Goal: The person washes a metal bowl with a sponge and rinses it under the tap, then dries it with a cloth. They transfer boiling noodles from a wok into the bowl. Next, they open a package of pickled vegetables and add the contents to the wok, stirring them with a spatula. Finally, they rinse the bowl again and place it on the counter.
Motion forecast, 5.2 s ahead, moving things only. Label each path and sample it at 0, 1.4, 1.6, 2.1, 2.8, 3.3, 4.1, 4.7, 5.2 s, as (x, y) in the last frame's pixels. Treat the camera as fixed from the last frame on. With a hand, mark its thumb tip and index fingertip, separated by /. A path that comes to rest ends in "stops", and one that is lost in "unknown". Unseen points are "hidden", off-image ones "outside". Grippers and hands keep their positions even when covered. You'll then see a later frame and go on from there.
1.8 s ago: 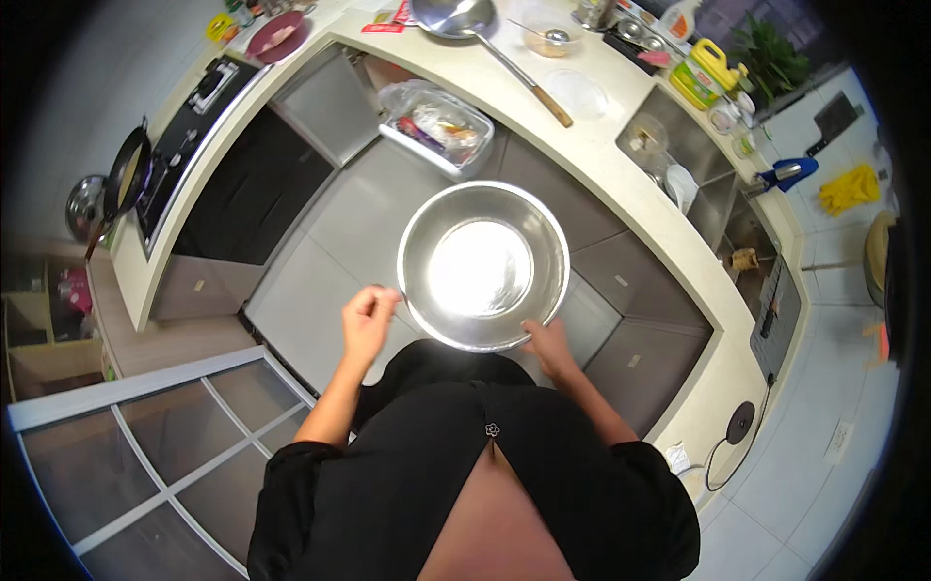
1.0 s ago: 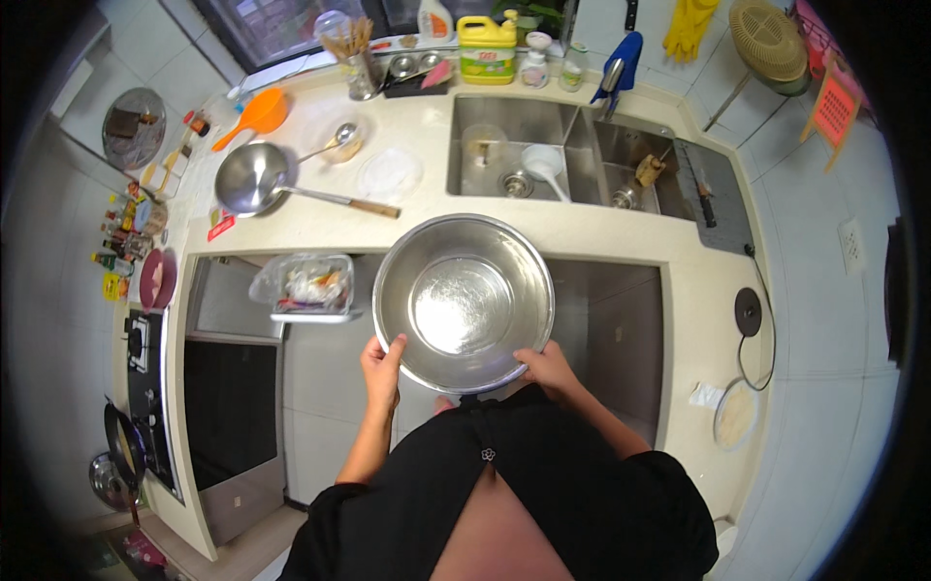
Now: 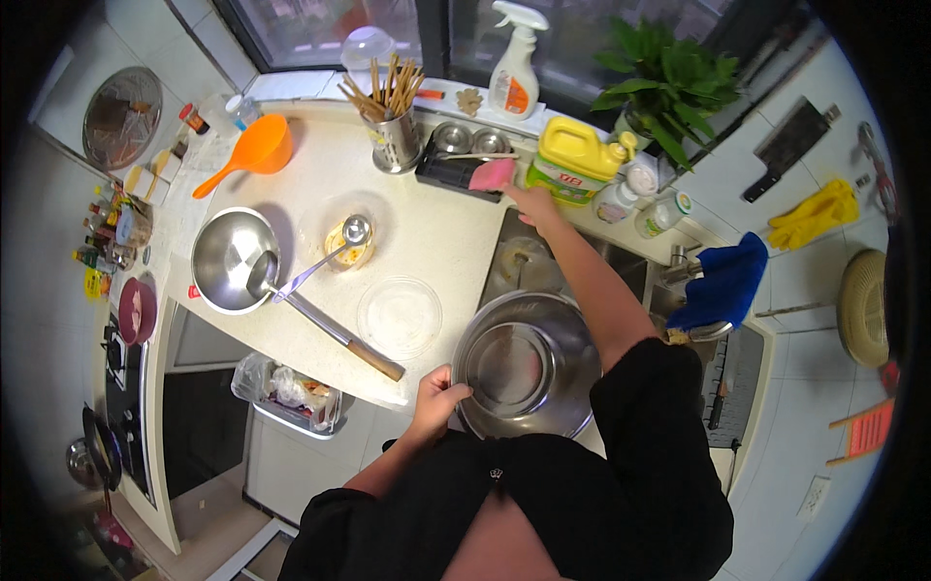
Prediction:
large stainless steel bowl: (524, 366) (480, 227) (480, 227) (480, 227) (480, 227) (477, 238) (566, 275) (579, 317) (588, 306)
pink sponge: (492, 176) (621, 199) (621, 188) (622, 184) (562, 249) (457, 244) (504, 291) hidden hidden
left hand: (467, 388)/(464, 385) (556, 141)/(561, 139) (617, 128)/(618, 133) (620, 134)/(621, 142) (439, 163)/(439, 166) (387, 222)/(407, 237) (481, 257)/(497, 263) (503, 302)/(511, 303) (504, 308)/(517, 301)
right hand: (508, 189)/(516, 202) (628, 195)/(617, 188) (624, 184)/(616, 177) (623, 176)/(618, 168) (572, 226)/(550, 227) (455, 229)/(457, 225) (499, 272)/(499, 264) (609, 293)/(608, 286) (544, 338)/(544, 332)

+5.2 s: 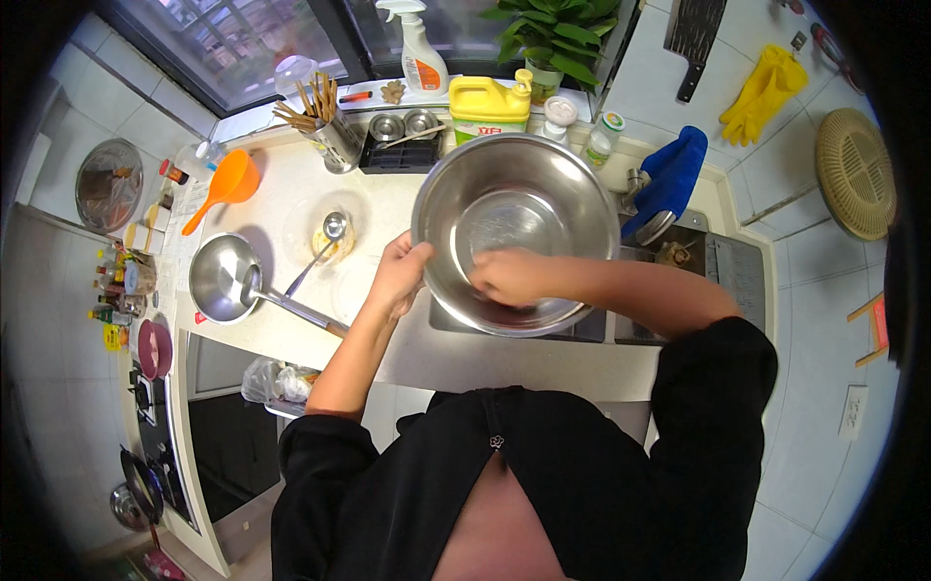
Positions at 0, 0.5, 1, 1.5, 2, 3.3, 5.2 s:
large stainless steel bowl: (515, 234) (492, 226) (510, 254) (531, 260) (541, 266) (546, 267) (554, 259)
pink sponge: hidden hidden (536, 329) (687, 202) (671, 184) (682, 187) (503, 227)
left hand: (432, 253)/(443, 244) (416, 254)/(425, 241) (448, 271)/(453, 267) (478, 280)/(482, 273) (497, 286)/(502, 280) (500, 285)/(505, 279) (492, 247)/(507, 265)
right hand: (494, 280)/(493, 275) (530, 239)/(529, 230) (545, 324)/(542, 311) (705, 202)/(696, 197) (672, 156)/(665, 157) (679, 176)/(669, 173) (515, 227)/(523, 213)

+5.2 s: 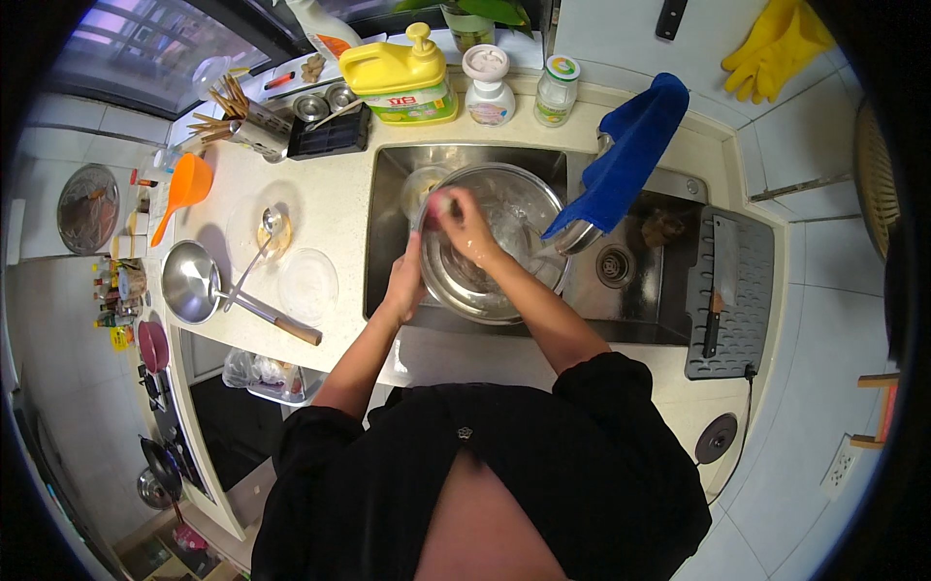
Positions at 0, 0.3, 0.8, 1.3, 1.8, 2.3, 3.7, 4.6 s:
large stainless steel bowl: (495, 243) (480, 243) (489, 248) (486, 243) (488, 239) (500, 237) (475, 225) (439, 251)
pink sponge: (438, 206) (475, 301) (467, 297) (459, 294) (517, 261) (520, 314) (531, 278) (531, 250)
left hand: (416, 236)/(438, 252) (420, 245)/(427, 256) (430, 261)/(435, 259) (438, 261)/(439, 262) (450, 252)/(441, 251) (498, 234)/(500, 215) (450, 259)/(450, 222) (414, 279)/(417, 245)
right hand: (452, 205)/(462, 187) (474, 296)/(465, 279) (471, 252)/(462, 236) (461, 277)/(454, 276) (532, 236)/(520, 234) (535, 288)/(514, 294) (532, 267)/(527, 260) (531, 225)/(530, 238)

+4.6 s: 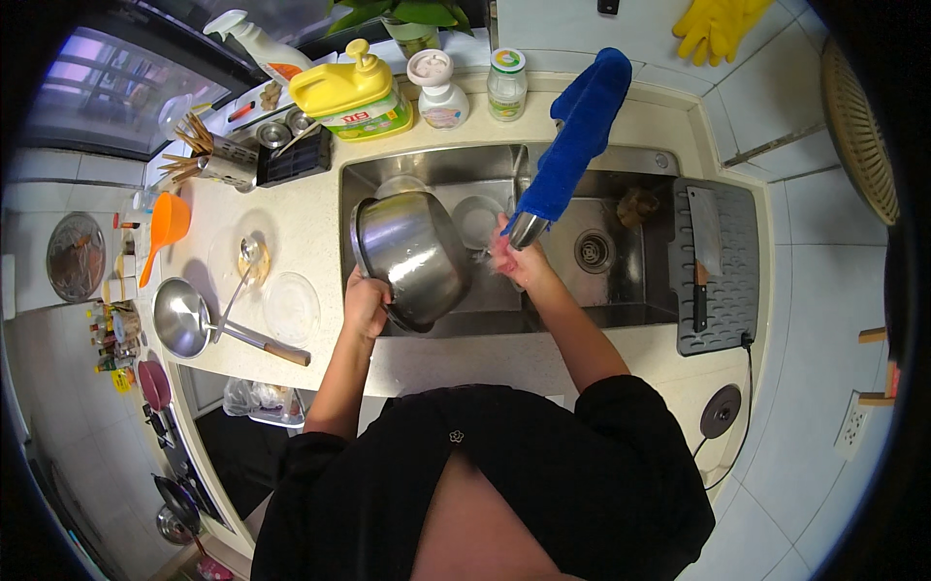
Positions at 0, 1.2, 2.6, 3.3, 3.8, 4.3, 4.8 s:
large stainless steel bowl: (410, 259) (482, 249) (473, 260) (464, 235) (462, 255) (482, 256) (490, 269)
pink sponge: (503, 247) (306, 185) (304, 153) stops
left hand: (389, 289)/(388, 255) (534, 265)/(542, 248) (473, 242)/(473, 236) (472, 243)/(465, 230) (486, 322)/(484, 310) (528, 221)/(531, 221) (549, 134)/(543, 125)
right hand: (501, 222)/(502, 235) (314, 174)/(317, 174) (483, 204)/(482, 192) (493, 272)/(479, 272) (535, 273)/(511, 281) (529, 314)/(518, 305) (532, 326)/(523, 309)

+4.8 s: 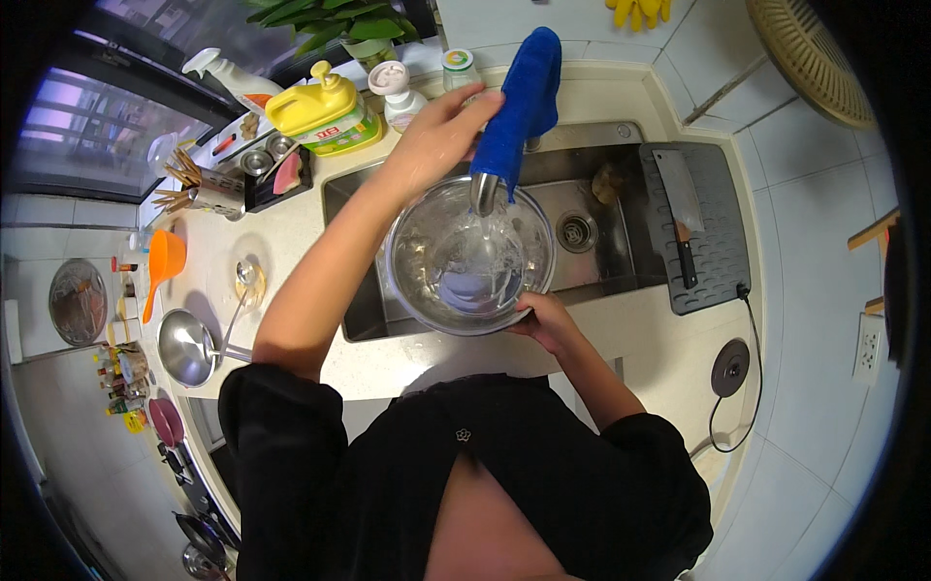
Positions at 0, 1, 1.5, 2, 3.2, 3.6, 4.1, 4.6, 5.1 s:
large stainless steel bowl: (470, 256) (478, 253) (428, 250) (440, 237) (428, 236) (416, 228) (429, 232) (427, 256) (401, 275)
blue cloth: (519, 107) (530, 88) stops
left hand: (491, 111)/(489, 108) (387, 241)/(390, 253) (379, 257)/(380, 256) (391, 246)/(397, 252) (388, 249)/(380, 264) (380, 249)/(374, 257) (390, 260)/(387, 265) (398, 317)/(391, 321) (364, 347)/(358, 350)
right hand: (519, 304)/(508, 290) (528, 295)/(516, 276) (485, 258)/(485, 248) (426, 271)/(419, 275) (416, 301)/(416, 296) (554, 229)/(553, 225) (547, 77)/(531, 78) (506, 236)/(490, 242) (487, 248)/(471, 252)

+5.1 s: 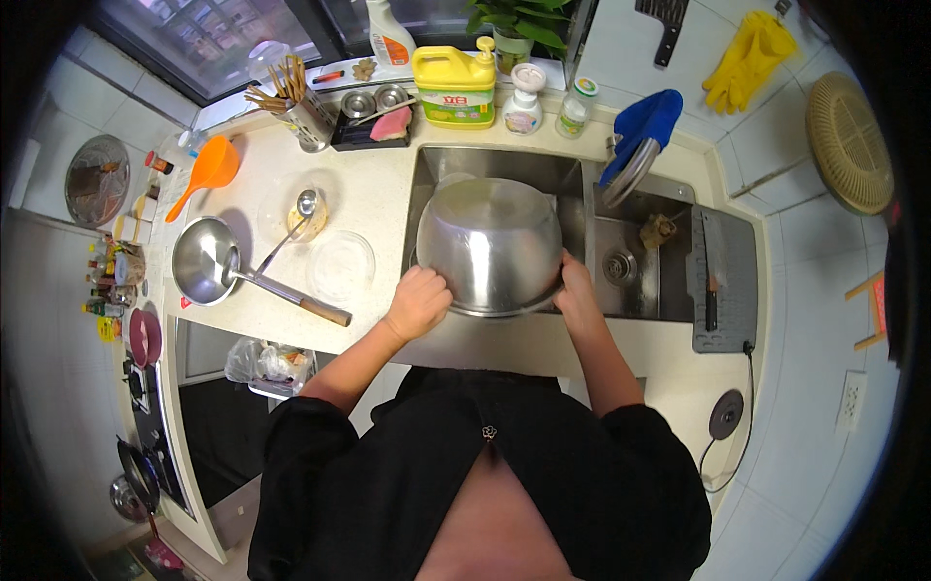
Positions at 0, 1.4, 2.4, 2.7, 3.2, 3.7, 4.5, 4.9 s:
large stainless steel bowl: (489, 245) (447, 177) (505, 183) (483, 165) (462, 162) (439, 160) (483, 190) (491, 213)
blue cloth: (644, 128) (486, 89) (441, 131) (451, 228) (447, 222) (468, 197) (547, 116) (397, 150)
left hand: (440, 300)/(436, 300) (381, 202)/(370, 217) (337, 178)/(388, 188) (356, 157)/(376, 151) (353, 187)/(359, 182) (352, 205)/(345, 204) (416, 257)/(432, 250) (419, 237)/(434, 232)
right hand: (561, 248)/(545, 249) (524, 123)/(543, 96) (426, 160)/(445, 119) (459, 202)/(462, 181) (450, 251)/(436, 224) (439, 235)/(434, 202) (533, 72)/(522, 67) (493, 131)/(483, 127)

